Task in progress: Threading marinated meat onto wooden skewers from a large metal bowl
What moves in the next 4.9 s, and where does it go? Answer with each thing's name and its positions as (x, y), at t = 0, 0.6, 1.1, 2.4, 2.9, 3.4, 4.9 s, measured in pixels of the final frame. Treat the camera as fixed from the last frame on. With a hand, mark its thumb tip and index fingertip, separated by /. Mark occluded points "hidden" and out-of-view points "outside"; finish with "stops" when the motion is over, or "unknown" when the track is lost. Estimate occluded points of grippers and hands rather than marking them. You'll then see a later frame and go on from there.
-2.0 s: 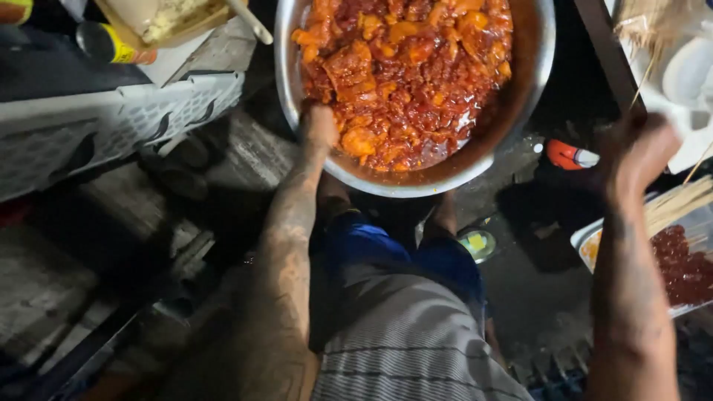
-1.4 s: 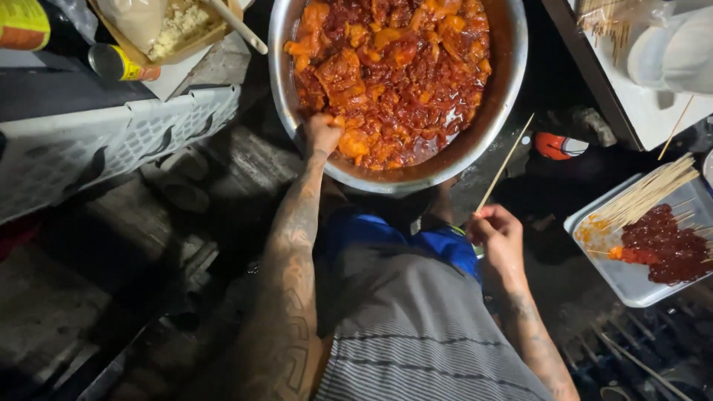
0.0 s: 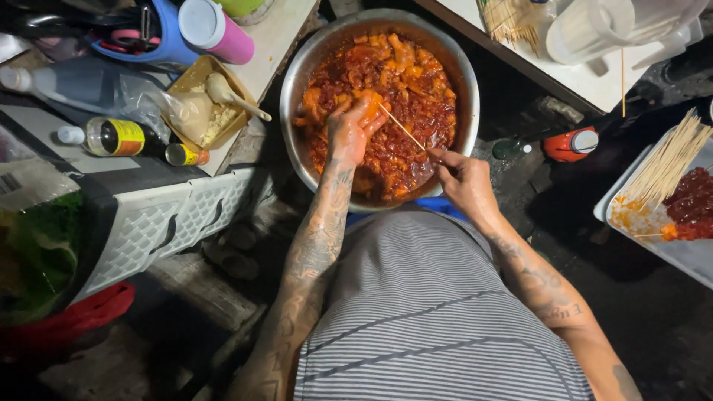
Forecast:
wooden skewer: (405, 131) (396, 143) (401, 151) (406, 124) (482, 132) (474, 161) (407, 148)
orange chunk of marinated meat: (371, 104) (371, 112) (380, 119) (416, 143) (485, 149) (481, 177) (421, 163)
red slice of marinated meat: hidden hidden hidden hidden hidden (382, 140) (390, 125)
left hand: (365, 98)/(364, 93) (364, 105)/(357, 107) (369, 110)/(371, 110) (407, 125)/(415, 134) (384, 156)/(382, 151) (387, 144)/(385, 145) (381, 106)/(386, 110)
right hand: (431, 167)/(425, 157) (422, 179)/(416, 174) (427, 181)/(419, 173) (422, 156)/(424, 156) (484, 161)/(484, 154) (484, 188)/(484, 182) (430, 178)/(424, 177)

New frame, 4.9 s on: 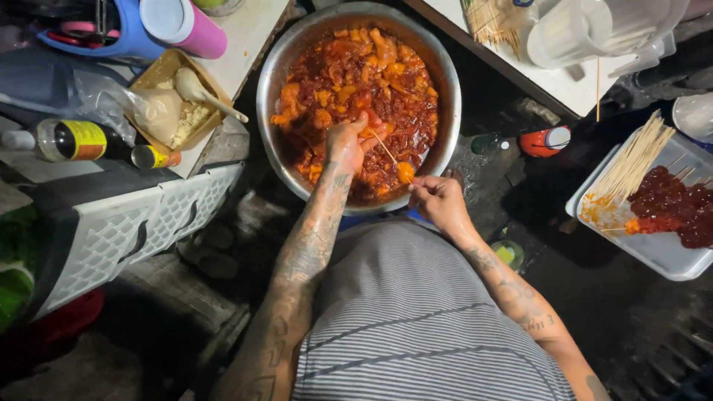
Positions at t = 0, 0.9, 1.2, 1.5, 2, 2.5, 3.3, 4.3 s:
wooden skewer: (391, 156) (403, 151) (404, 155) (403, 159) (403, 158) (402, 159) (405, 158) (403, 164)
red slice of marinated meat: (373, 129) (381, 114) (384, 119) (382, 122) (387, 127) (376, 128) (388, 127) (395, 133)
left hand: (364, 110)/(370, 114) (374, 105)/(362, 109) (377, 103)/(382, 105) (376, 109)/(377, 112) (388, 115)/(384, 114) (378, 116)/(372, 99) (384, 108)/(382, 112) (395, 120)/(390, 118)

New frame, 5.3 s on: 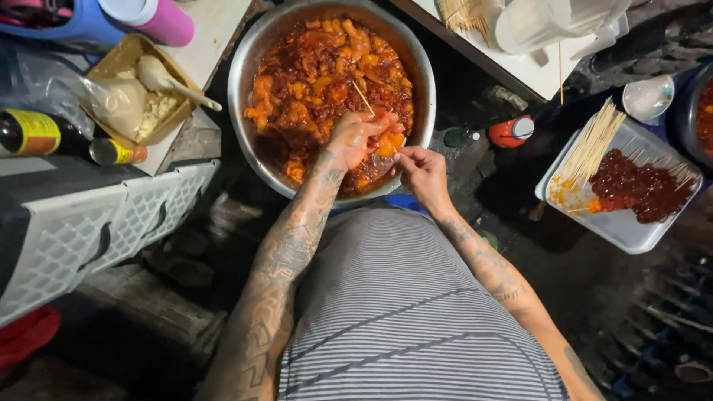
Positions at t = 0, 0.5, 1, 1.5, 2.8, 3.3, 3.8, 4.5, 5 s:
wooden skewer: (375, 117) (377, 112) (376, 120) (393, 136) (355, 84) (378, 130) (386, 146) (399, 151) (400, 148)
orange chunk of marinated meat: (389, 144) (388, 144) (389, 151) (401, 149) (357, 85) hidden hidden (411, 164) (412, 164)
red slice of marinated meat: (382, 123) (384, 121) (382, 129) (392, 136) (349, 81) hidden hidden (400, 153) (403, 151)
left hand: (396, 118)/(399, 116) (398, 131)/(393, 113) (399, 140)/(395, 127) (360, 133)/(351, 128) (334, 154)/(341, 148) (349, 151)/(340, 135) (327, 151)/(323, 147) (320, 158)/(319, 151) (331, 155)/(326, 154)
right hand: (396, 153)/(394, 152) (393, 154)/(391, 154) (390, 159)/(390, 162) (404, 157)/(405, 162) (355, 172)/(369, 176) (362, 152)/(362, 160) (405, 159)/(405, 156) (415, 173)/(416, 172) (417, 172)/(419, 171)

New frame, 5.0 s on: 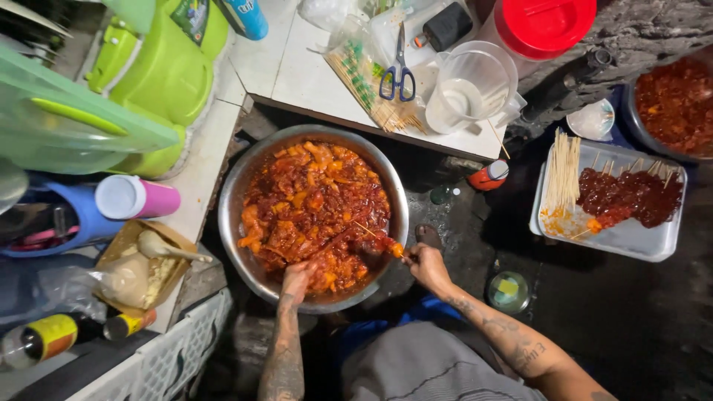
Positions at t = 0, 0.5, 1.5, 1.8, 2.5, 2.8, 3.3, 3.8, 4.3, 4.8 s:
wooden skewer: (381, 239) (387, 242) (387, 272) (396, 272) (407, 270) (399, 270) (418, 263) (431, 261) (427, 256) (415, 243)
orange chunk of marinated meat: (397, 251) (399, 250) (401, 281) (410, 281) (422, 280) (415, 281) (434, 276) (445, 270) (441, 268) (430, 254)
red slice of marinated meat: (384, 242) (386, 242) (389, 273) (397, 273) (408, 270) (402, 272) (420, 266) (431, 261) (429, 258) (417, 244)
left hand: (321, 264)/(317, 262) (320, 245)/(319, 242) (359, 263)/(346, 254) (328, 278)/(321, 276) (332, 274)/(334, 270) (321, 267)/(318, 264) (363, 232)/(363, 231) (353, 216)/(352, 215) (365, 200)/(359, 201) (325, 199)/(318, 197)
right hand: (402, 259)/(404, 257) (406, 260)/(409, 260) (407, 292)/(409, 292) (415, 293)/(418, 292) (429, 291)/(430, 291) (420, 291)/(421, 291) (441, 286)/(440, 286) (452, 282)/(452, 281) (448, 277)/(448, 278) (435, 265)/(436, 265)

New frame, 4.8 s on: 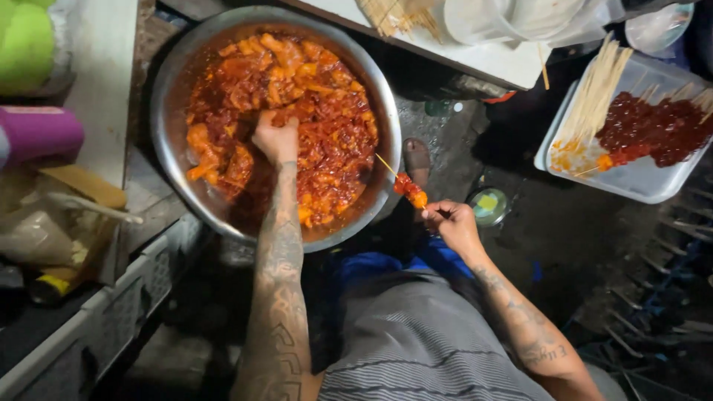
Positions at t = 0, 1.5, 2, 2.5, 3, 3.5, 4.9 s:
wooden skewer: (402, 183) (385, 193) (377, 191) (373, 199) (349, 211) (345, 207) (351, 203)
orange chunk of marinated meat: (418, 198) (402, 207) (394, 209) (392, 214) (370, 224) (366, 220) (371, 217)
red slice of marinated meat: (404, 185) (386, 194) (381, 196) (377, 202) (355, 214) (350, 209) (357, 207)
left hand: (291, 117)/(281, 113) (293, 163)/(293, 165) (269, 167)/(261, 180) (283, 197)/(282, 195) (287, 203)/(281, 197) (258, 208)/(254, 208) (265, 178)/(254, 163)
right hand: (422, 212)/(423, 212) (410, 221)/(410, 221) (400, 223)/(400, 221) (397, 229)/(396, 228) (377, 234)/(375, 240) (371, 230)/(372, 236) (376, 229)/(375, 228)

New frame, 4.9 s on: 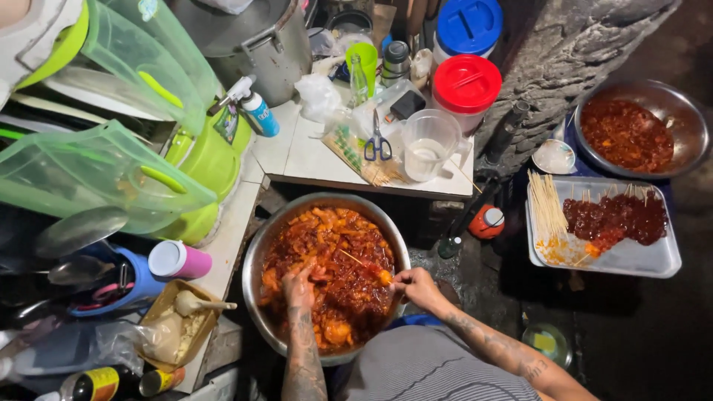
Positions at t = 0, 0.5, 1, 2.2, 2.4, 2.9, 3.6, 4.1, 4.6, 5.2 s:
wooden skewer: (369, 268) (379, 264) (355, 291) (382, 264) (376, 260) (370, 261) (372, 272) (370, 271) (371, 272) (367, 267)
orange chunk of marinated meat: (384, 277) (393, 275) (368, 301) (396, 278) (391, 275) (385, 275) (389, 283) (387, 280) (385, 282) (379, 277)
red slice of marinated meat: (373, 271) (383, 267) (359, 293) (387, 267) (381, 264) (375, 264) (375, 275) (375, 273) (373, 275) (369, 269)
red strip of marinated meat: hidden hidden hidden (327, 255) (323, 251) (326, 244) (340, 250) (339, 254) (350, 258) (352, 254)
left hand: (315, 263)/(308, 259) (323, 299)/(323, 301) (320, 297)/(318, 294) (323, 251)/(322, 244) (321, 248)/(321, 243) (321, 232)/(323, 232) (341, 252)/(343, 242) (339, 249)/(338, 242) (342, 252)/(343, 249) (342, 245)/(344, 245)
right hand: (389, 286)/(389, 286) (399, 287)/(400, 292) (373, 308)/(374, 311) (400, 287)/(401, 287) (397, 286)/(397, 286) (389, 285)/(389, 285) (393, 289)/(393, 290) (396, 287)/(391, 289) (394, 292)/(390, 289) (388, 288)/(383, 285)

